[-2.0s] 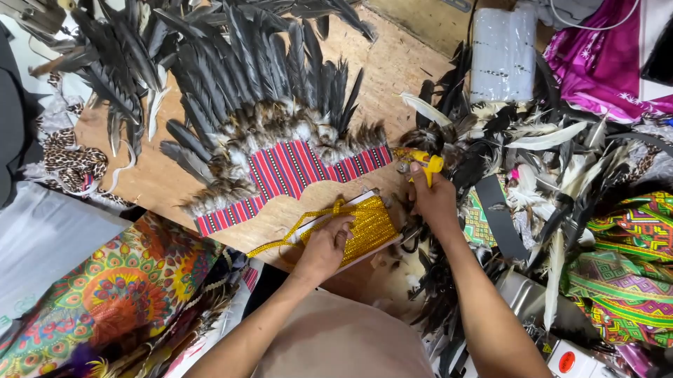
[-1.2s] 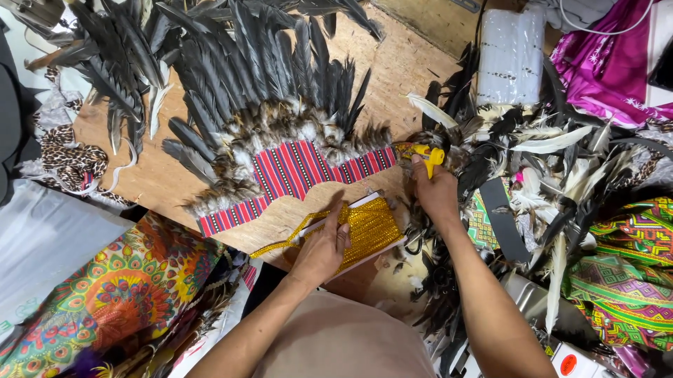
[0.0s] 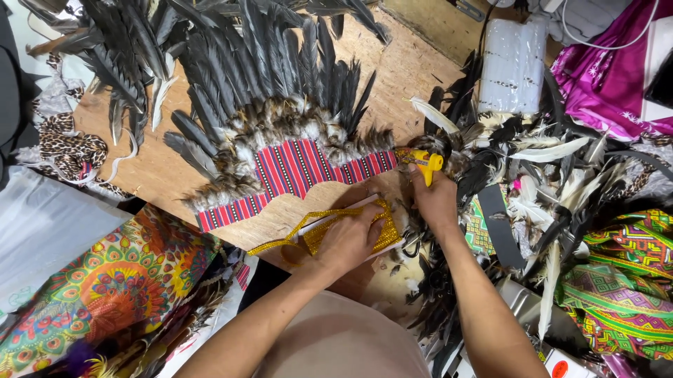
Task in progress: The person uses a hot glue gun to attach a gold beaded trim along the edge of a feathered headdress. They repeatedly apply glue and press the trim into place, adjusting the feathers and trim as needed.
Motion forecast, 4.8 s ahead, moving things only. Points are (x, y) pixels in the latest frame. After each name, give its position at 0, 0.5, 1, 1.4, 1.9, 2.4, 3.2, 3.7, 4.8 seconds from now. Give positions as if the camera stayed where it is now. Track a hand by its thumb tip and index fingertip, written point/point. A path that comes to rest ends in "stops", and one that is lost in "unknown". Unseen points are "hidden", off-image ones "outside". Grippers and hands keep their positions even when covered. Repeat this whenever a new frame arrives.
yellow hot glue gun: (426, 164) (414, 163) (416, 164) (404, 164) (402, 166) (391, 166) (384, 167) (381, 168) (375, 171)
left hand: (380, 225)/(383, 215) (359, 231)/(365, 223) (354, 235)/(358, 226) (354, 234)/(358, 227) (351, 234)/(355, 228) (348, 234)/(352, 228) (346, 232)/(350, 226) (346, 232)/(349, 226) (341, 235)/(345, 229)
right hand: (415, 168)/(417, 186) (401, 168)/(408, 188) (400, 169)/(405, 189) (380, 174)/(389, 198) (383, 176)/(389, 199) (372, 176)/(382, 203) (369, 176)/(377, 198) (366, 177)/(374, 199) (358, 183)/(369, 204)

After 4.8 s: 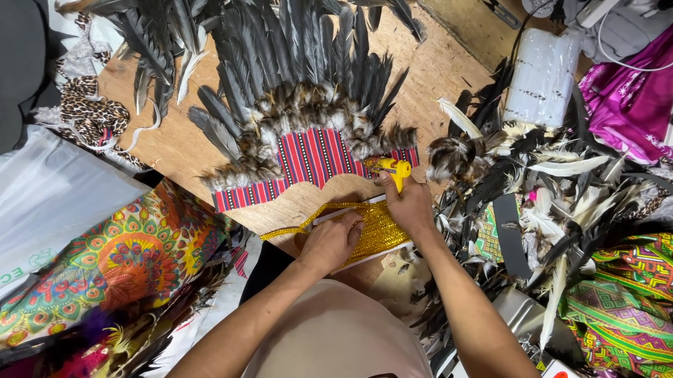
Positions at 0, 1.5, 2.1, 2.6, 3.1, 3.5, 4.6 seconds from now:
yellow hot glue gun: (395, 168) (469, 68) stops
gold beaded trim: (325, 208) (370, 191) (385, 173) (391, 161) (382, 156) stops
left hand: (359, 228)/(362, 222) (353, 198)/(366, 192) (355, 187)/(357, 183) (359, 173)/(358, 176) (352, 164)/(348, 166) stops
right hand: (380, 178)/(388, 200) (414, 147)/(377, 168) (409, 167)/(409, 168) (426, 150)/(427, 152) (419, 147)/(423, 149) (420, 147)/(424, 148) (392, 150)/(430, 138)

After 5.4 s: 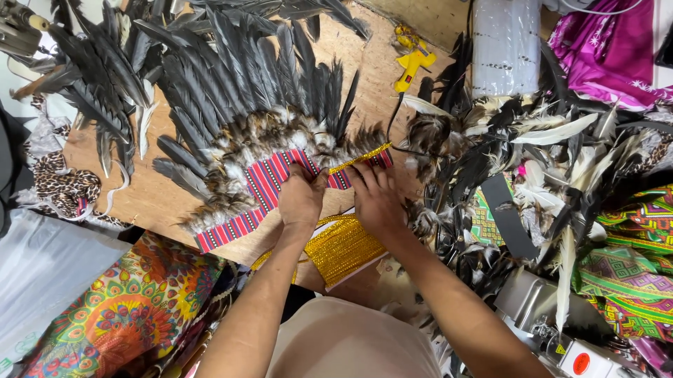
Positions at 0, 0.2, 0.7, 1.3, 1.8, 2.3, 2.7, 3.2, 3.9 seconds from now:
left hand: (331, 173)/(313, 181) (329, 173)/(313, 181) (330, 172)/(312, 181) (335, 171)/(309, 172) (336, 167)/(307, 167) (328, 175)/(305, 171) (321, 176)/(304, 173) (320, 174)/(305, 171) (297, 178)/(301, 189)
right hand: (359, 194)/(348, 170) (359, 193)/(347, 168) (373, 189)/(365, 161) (384, 165)/(393, 177) (372, 151)/(387, 162) (382, 145)/(394, 159) (382, 147)/(393, 159) (384, 147)/(395, 159) (389, 177)/(388, 176)

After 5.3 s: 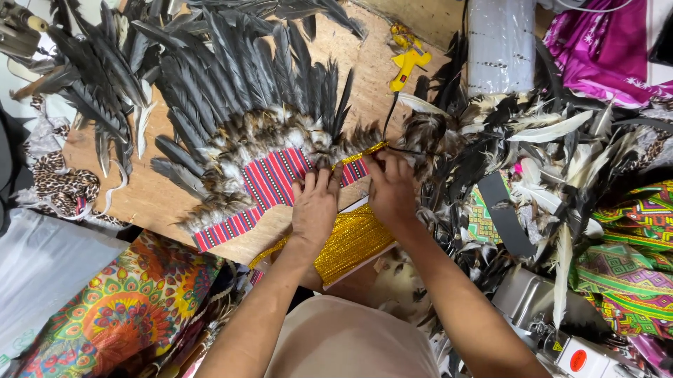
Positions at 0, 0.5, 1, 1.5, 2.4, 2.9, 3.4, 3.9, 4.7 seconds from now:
gold beaded trim: (351, 160) (361, 155) (362, 154) (360, 156) (346, 164) (336, 169) (339, 168) (350, 160) (349, 161)
left hand: (331, 192)/(339, 167) (341, 185)/(351, 162) (341, 185)/(351, 162) (345, 184)/(352, 168) (320, 184)/(317, 184) (302, 202)/(301, 217) (300, 214)/(297, 229) (329, 175)/(308, 173) (328, 174)/(307, 173)
right hand: (377, 177)/(365, 158) (386, 175)/(378, 152) (384, 177)/(377, 155) (381, 171)/(370, 154) (372, 181)/(361, 158) (365, 185)/(352, 162) (388, 173)/(379, 151) (396, 160)/(401, 162) (348, 186)/(339, 175)

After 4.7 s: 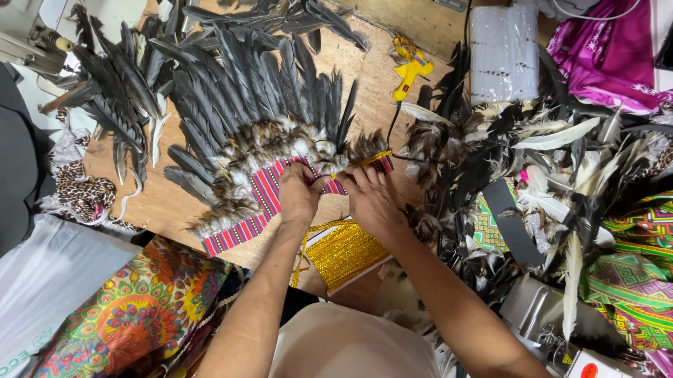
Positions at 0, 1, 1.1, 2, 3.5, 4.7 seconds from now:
yellow hot glue gun: (410, 70) (410, 70) (410, 70) (414, 65) (445, 210) (433, 216)
gold beaded trim: (352, 166) (340, 174) stops
translucent glue stick: hidden (523, 33) (522, 34) (537, 124) (559, 213) (463, 250)
left hand: (331, 179)/(311, 178) (248, 260)/(260, 285) (242, 268)/(257, 299) (417, 98)/(396, 87) (438, 237)/(429, 227) (424, 240)/(419, 226)
right hand: (350, 191)/(341, 180) (515, 70)/(509, 66) (516, 68)/(510, 55) (530, 141)/(527, 151) (539, 236)/(530, 226) (490, 280)/(463, 289)

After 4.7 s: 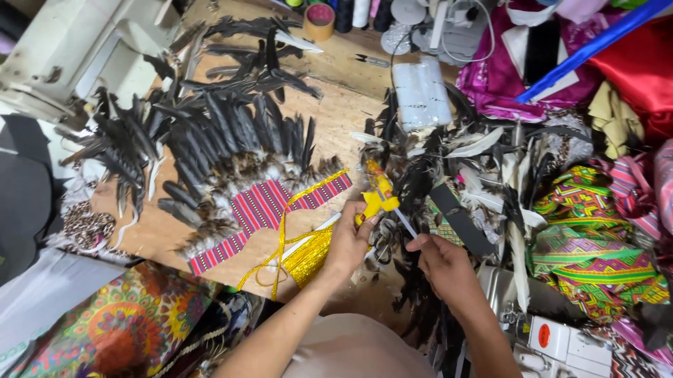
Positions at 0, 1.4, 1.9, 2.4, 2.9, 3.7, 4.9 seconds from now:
yellow hot glue gun: (377, 200) (408, 133) (366, 101) (358, 103) stops
translucent glue stick: (406, 224) (474, 149) (384, 97) (396, 121) stops
left hand: (372, 218)/(368, 209) (298, 231)/(278, 227) (278, 220)/(279, 217) (289, 197)/(284, 202) (297, 192)/(282, 202) (293, 196)/(284, 206) (291, 199)/(285, 207)
right hand: (423, 236)/(407, 251) (404, 140)/(394, 143) (368, 96)/(380, 102) (334, 194)/(328, 177) (322, 194)/(329, 175) (330, 180)/(335, 170) (411, 292)/(403, 277)

